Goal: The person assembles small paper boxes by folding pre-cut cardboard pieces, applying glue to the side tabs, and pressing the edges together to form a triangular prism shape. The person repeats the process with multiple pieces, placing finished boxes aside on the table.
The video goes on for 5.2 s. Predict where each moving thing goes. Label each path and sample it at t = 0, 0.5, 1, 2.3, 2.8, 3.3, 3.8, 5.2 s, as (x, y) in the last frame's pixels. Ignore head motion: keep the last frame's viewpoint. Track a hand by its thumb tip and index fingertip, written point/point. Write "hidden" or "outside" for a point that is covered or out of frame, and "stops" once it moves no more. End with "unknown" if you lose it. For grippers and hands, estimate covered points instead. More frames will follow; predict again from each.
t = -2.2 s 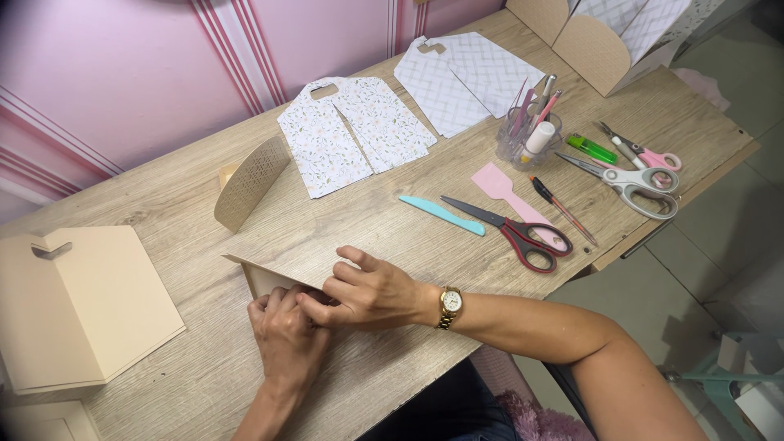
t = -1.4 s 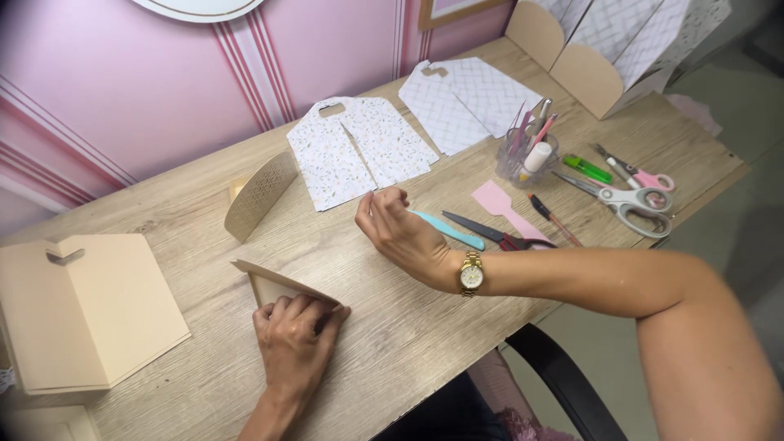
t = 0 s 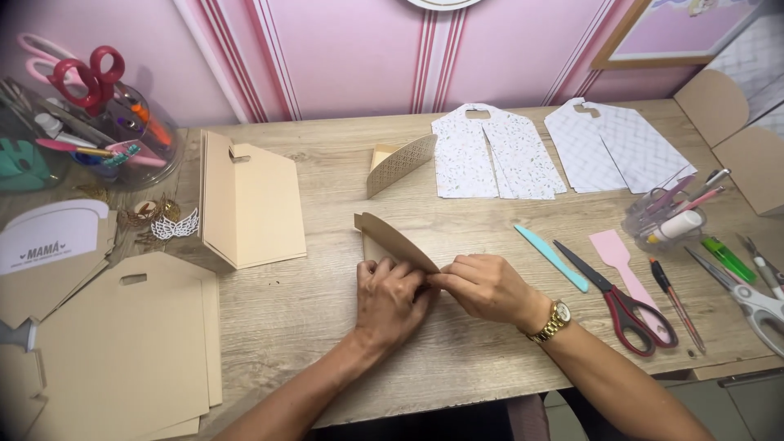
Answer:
tan triangular cardboard box: (392, 245) (392, 246) (392, 247) (394, 244) (413, 257) (448, 243) (448, 241) (444, 231)
left hand: (429, 292)/(423, 291) (426, 292)/(420, 293) (426, 292)/(421, 293) (431, 291)/(422, 291) (372, 251)/(368, 225) (397, 289)/(416, 264) (407, 281)/(406, 278) (408, 292)/(407, 287)
right hand: (441, 284)/(437, 285) (438, 281)/(434, 284) (437, 282)/(433, 285) (439, 283)/(437, 284) (467, 244)/(454, 243) (419, 282)/(421, 281) stops

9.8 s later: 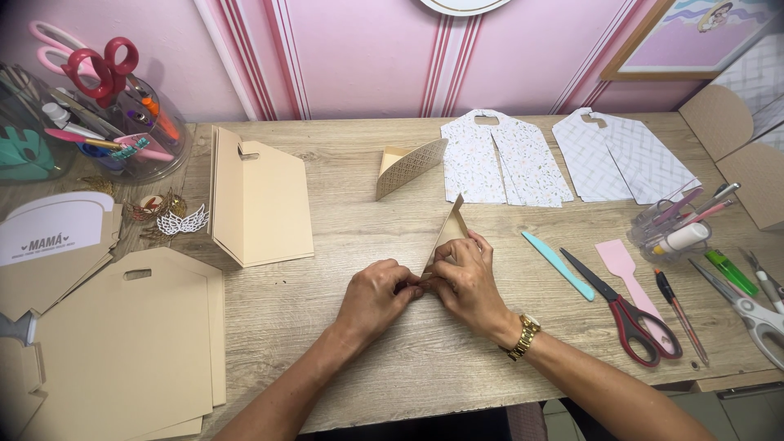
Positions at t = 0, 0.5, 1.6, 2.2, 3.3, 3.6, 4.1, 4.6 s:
tan triangular cardboard box: (450, 230) (450, 230) (449, 230) (450, 229) (449, 229) (447, 231) (445, 235) (430, 226)
left hand: (416, 291)/(416, 284) (417, 292)/(416, 284) (416, 291)/(416, 285) (416, 291)/(415, 284) (417, 291)/(416, 283) (425, 285)/(415, 272) (406, 256)/(405, 248) (389, 243)/(389, 229)
right hand: (427, 281)/(428, 279) (426, 281)/(428, 279) (426, 281)/(429, 278) (425, 281)/(429, 278) (424, 280)/(430, 276) (422, 283)/(428, 277) (470, 230)/(468, 215) (488, 215)/(481, 192)

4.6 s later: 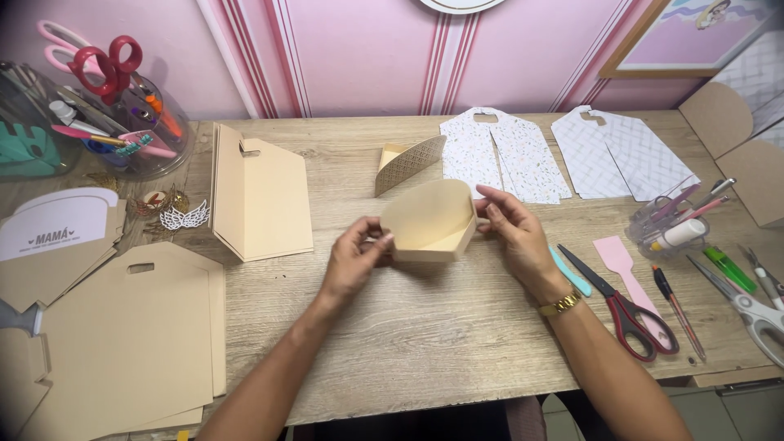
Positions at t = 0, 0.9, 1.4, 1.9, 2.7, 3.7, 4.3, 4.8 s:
tan triangular cardboard box: (429, 223) (420, 220) (423, 216) (422, 213) (393, 240) (393, 218) (398, 225) (391, 226)
left hand: (389, 239)/(389, 226) (371, 223)/(360, 197) (374, 224)/(371, 205) (377, 228)/(358, 193) (421, 263)/(415, 264) (430, 254)/(413, 256) (425, 278)/(416, 274) (419, 276)/(414, 274)
right hand: (486, 211)/(479, 190) (477, 228)/(478, 192) (483, 219)/(464, 206) (478, 228)/(476, 200) (447, 255)/(438, 234) (453, 224)/(438, 213) (426, 264)/(425, 206) (420, 277)/(415, 220)

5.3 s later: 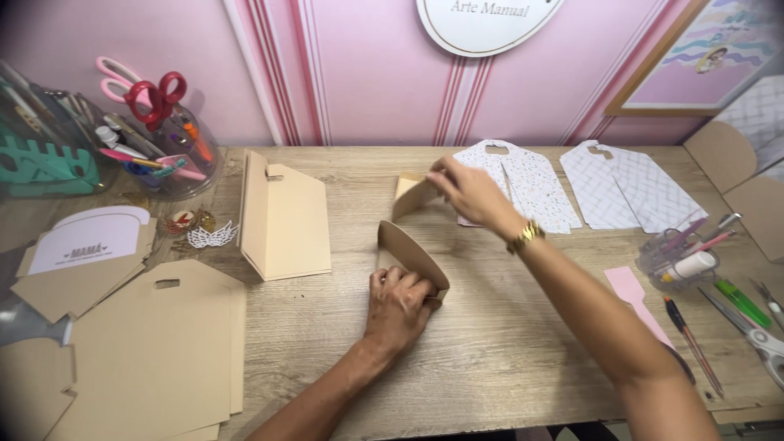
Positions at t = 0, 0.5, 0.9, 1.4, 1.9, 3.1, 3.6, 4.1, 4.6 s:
tan triangular cardboard box: (409, 256) (409, 255) (409, 254) (413, 250) (412, 251) (388, 189) (381, 135) stops
tan triangular cardboard box: (415, 195) (371, 143) (367, 137) (367, 148) (367, 148) (367, 148) (367, 148) (367, 148) hidden
left hand: (435, 306)/(429, 301) (428, 300)/(427, 297) (424, 297)/(427, 296) (433, 298)/(428, 297) (429, 300)/(426, 297) (444, 295)/(437, 264) (437, 290)/(439, 277) (436, 291)/(436, 279) (431, 290)/(434, 284)
right hand: (430, 178)/(433, 172) (395, 118)/(387, 114) (394, 114)/(387, 108) (456, 223)/(447, 216) (468, 249)/(461, 235) (407, 162)/(409, 156) (393, 111)/(398, 108) (396, 116)/(397, 109) (406, 129)/(403, 113)

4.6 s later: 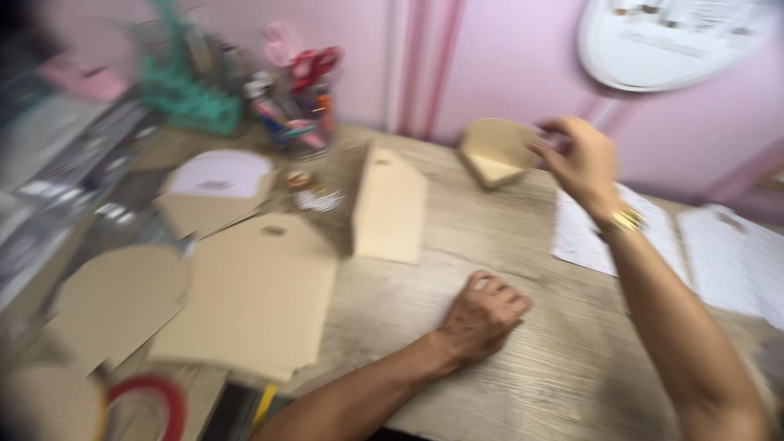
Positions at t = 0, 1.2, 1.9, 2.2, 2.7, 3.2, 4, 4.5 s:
embossed tan pre-cut cardboard piece: (118, 301) (106, 294) (373, 308) (531, 317) (516, 280) (529, 260) (561, 254) (539, 279)
stack of flat tan pre-cut cardboard pieces: hidden (106, 296) (369, 310) (520, 318) (510, 286) (496, 318) (496, 219) (513, 226)
left hand: (522, 312)/(526, 307) (165, 318)/(160, 284) (93, 316)/(99, 249) (492, 375)/(520, 362) (509, 308)/(488, 236) (505, 267)/(477, 208) (475, 243)/(492, 224) (519, 269)/(527, 270)
right hand: (536, 145)/(539, 128) (540, 343)/(529, 318) (548, 333)/(533, 313) (575, 280)/(543, 258) (530, 277)/(540, 252) (564, 261)/(563, 255) (575, 265)/(603, 248) (532, 285)/(543, 266)

